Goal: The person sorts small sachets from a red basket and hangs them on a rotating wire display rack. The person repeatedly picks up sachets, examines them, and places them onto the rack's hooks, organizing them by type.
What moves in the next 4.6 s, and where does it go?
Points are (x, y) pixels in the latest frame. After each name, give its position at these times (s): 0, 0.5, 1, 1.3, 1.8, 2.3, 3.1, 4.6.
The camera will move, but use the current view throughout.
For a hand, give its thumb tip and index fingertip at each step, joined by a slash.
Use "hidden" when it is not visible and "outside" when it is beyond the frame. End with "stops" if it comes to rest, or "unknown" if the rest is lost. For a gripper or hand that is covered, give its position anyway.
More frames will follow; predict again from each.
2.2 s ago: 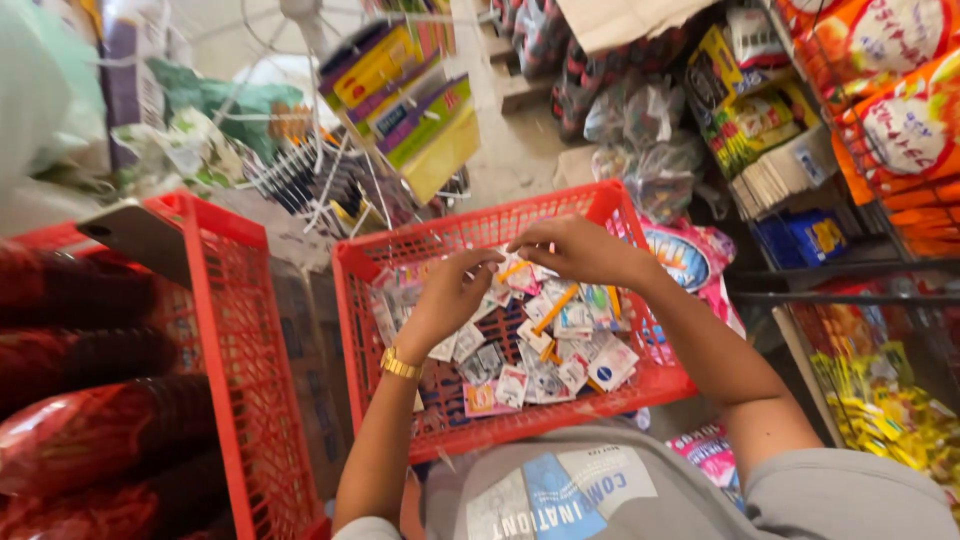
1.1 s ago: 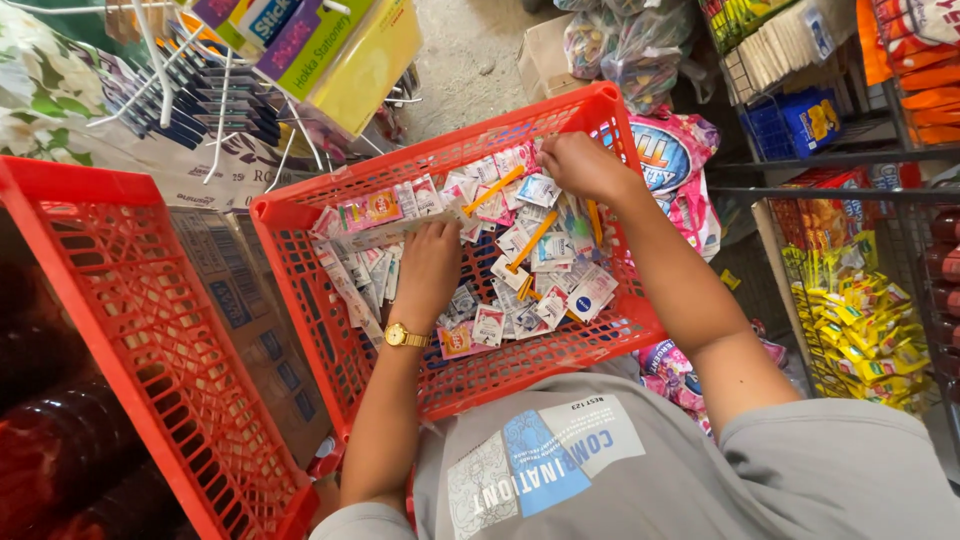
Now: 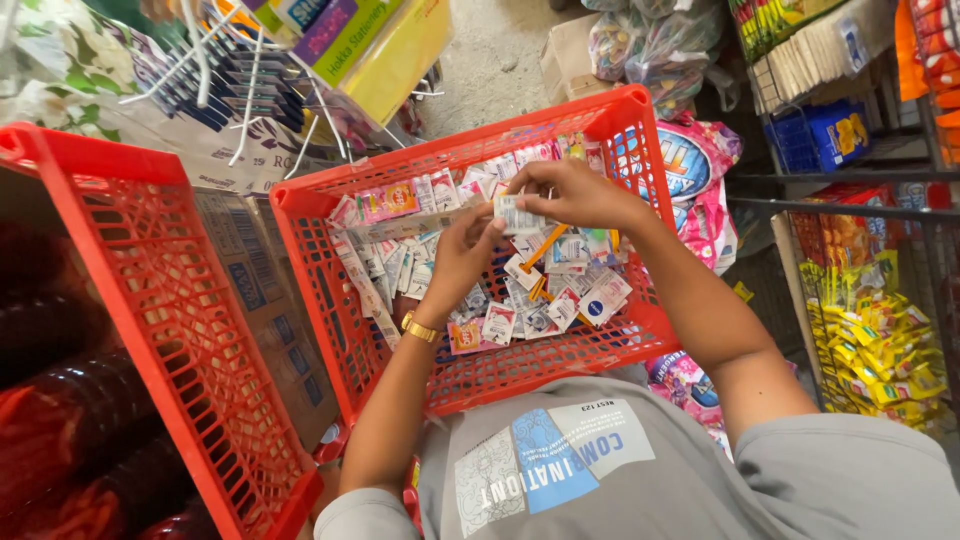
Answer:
blue and white sachet: (514, 213) (497, 206) (504, 194) (479, 154) outside hidden hidden hidden
left hand: (503, 226)/(499, 208) (503, 229)/(499, 221) (488, 199)/(489, 195) (454, 153)/(451, 143) outside unknown
right hand: (520, 205)/(513, 190) (510, 190)/(509, 182) (507, 174)/(507, 169) (486, 114)/(483, 98) outside unknown

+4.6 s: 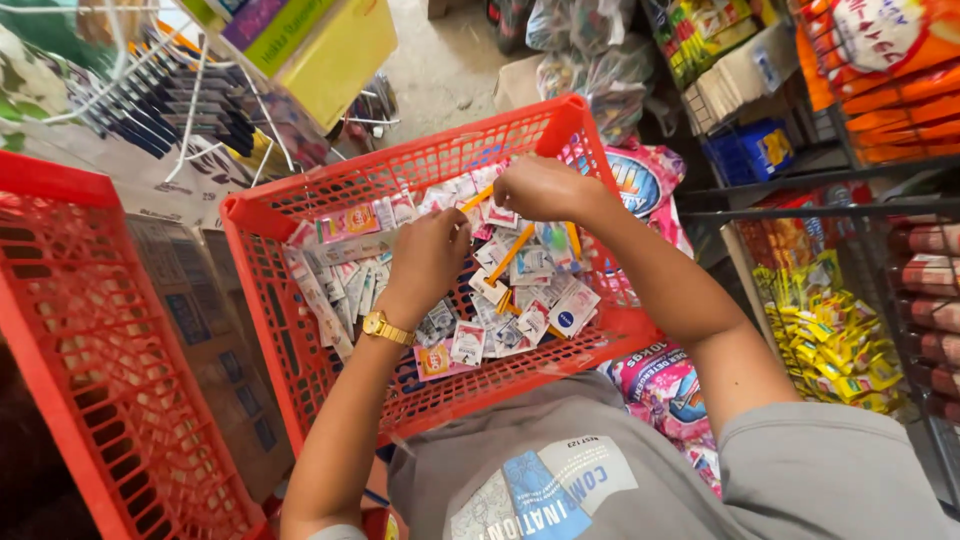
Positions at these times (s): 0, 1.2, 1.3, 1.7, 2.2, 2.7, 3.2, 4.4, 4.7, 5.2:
white and pink sachet: hidden (446, 201) (447, 203) (459, 210) (464, 236) (462, 236) (451, 231) (448, 231) (437, 184) outside
left hand: (464, 227)/(460, 226) (431, 229)/(432, 224) (430, 226)/(431, 222) (435, 229)/(433, 227) (446, 240)/(444, 232) (440, 235)/(435, 230) (439, 224)/(447, 224) (452, 222)/(447, 216) (425, 183)/(423, 175) outside
right hand: (510, 202)/(503, 203) (469, 197)/(472, 186) (469, 195)/(469, 199) (470, 220)/(467, 210) (472, 237)/(468, 223) (469, 236)/(483, 225) (463, 248)/(469, 233) (456, 222)/(465, 214) (452, 177)/(448, 164) outside

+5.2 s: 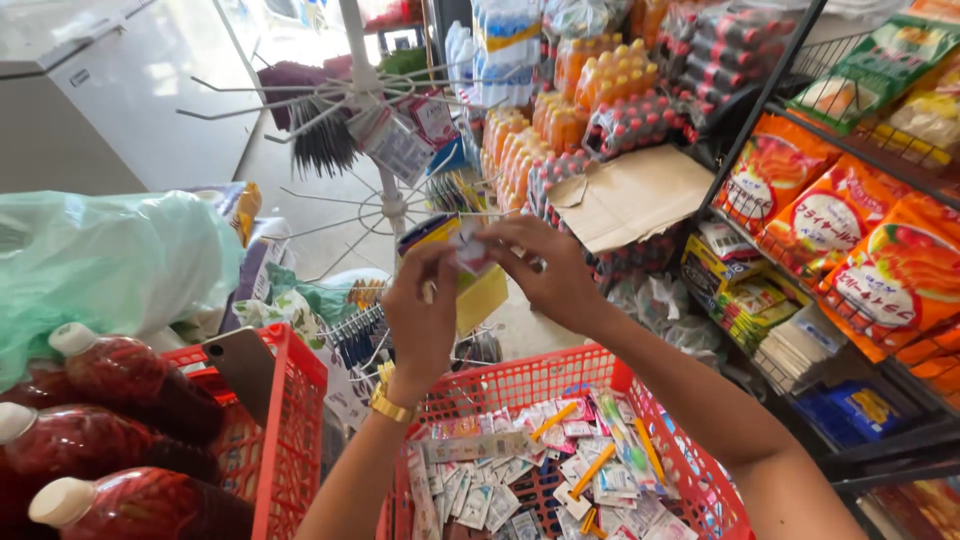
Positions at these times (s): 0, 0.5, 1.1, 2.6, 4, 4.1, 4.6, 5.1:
white and pink sachet: (470, 247) (419, 162) (398, 156) hidden hidden hidden hidden hidden
left hand: (449, 262)/(447, 249) (395, 174)/(395, 147) (388, 183)/(378, 147) (539, 422)/(544, 413) (553, 448)/(551, 441) (553, 447)/(551, 434) (552, 445)/(551, 428) (550, 437)/(554, 431)
right hand: (494, 257)/(481, 235) (444, 181)/(428, 139) (425, 187)/(412, 145) (554, 422)/(547, 410) (567, 436)/(566, 431) stops

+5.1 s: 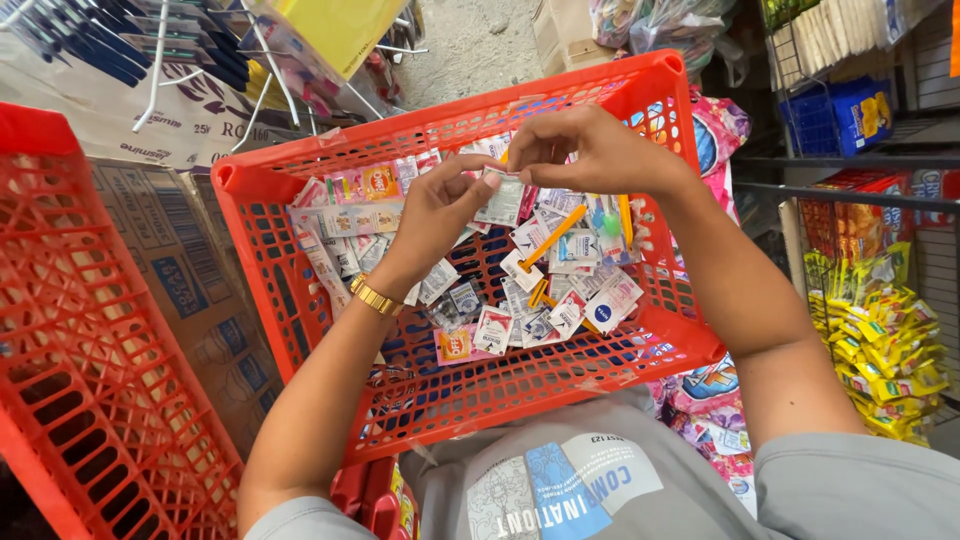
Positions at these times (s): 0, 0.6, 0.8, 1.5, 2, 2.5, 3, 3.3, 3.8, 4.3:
white and magenta sachet: (501, 198) (494, 181) (500, 117) hidden hidden hidden hidden hidden hidden hidden
left hand: (495, 181)/(500, 168) (494, 181)/(504, 177) (484, 137)/(497, 123) unknown
right hand: (523, 180)/(513, 170) (515, 181)/(499, 166) (528, 104)/(506, 95) unknown

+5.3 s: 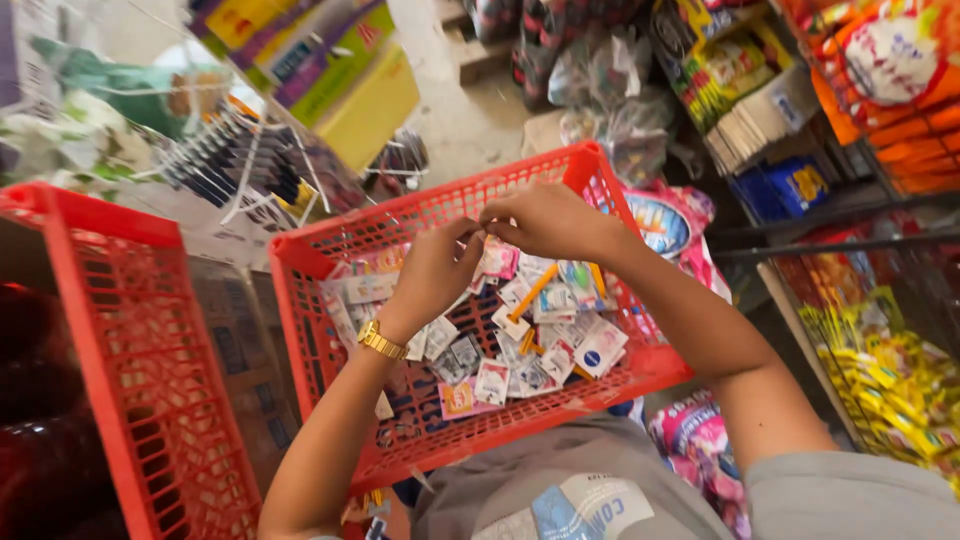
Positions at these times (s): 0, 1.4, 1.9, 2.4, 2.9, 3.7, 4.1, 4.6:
left hand: (484, 236)/(484, 230) (464, 252)/(463, 249) (458, 250)/(458, 249) stops
right hand: (491, 232)/(485, 223) (505, 256)/(510, 245) (510, 237)/(499, 233) (506, 249)/(502, 242) (507, 248)/(501, 245) (509, 252)/(492, 248) stops

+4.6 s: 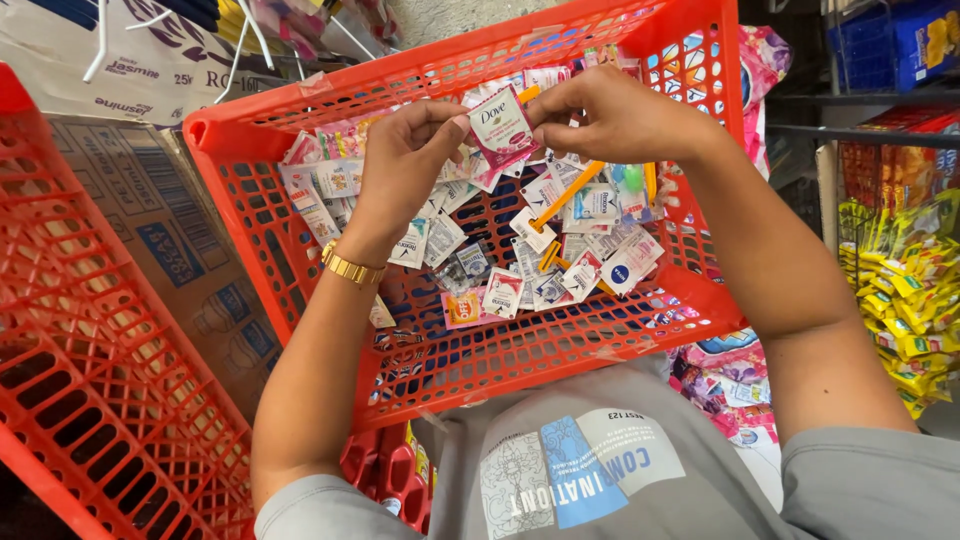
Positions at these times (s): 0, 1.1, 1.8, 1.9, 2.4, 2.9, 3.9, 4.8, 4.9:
white and pink Dove sachet: (501, 127) (516, 161) (506, 160) (507, 162) (499, 156) (488, 130) hidden hidden hidden
left hand: (464, 124)/(471, 119) (492, 141)/(500, 128) (484, 123)/(501, 131) (493, 133)/(503, 129) (487, 130)/(486, 127) (473, 102)/(470, 100) unknown
right hand: (543, 138)/(521, 131) (522, 158)/(499, 148) (519, 156)/(520, 146) (520, 160)/(520, 148) (510, 151)/(505, 138) (499, 124)/(495, 116) unknown

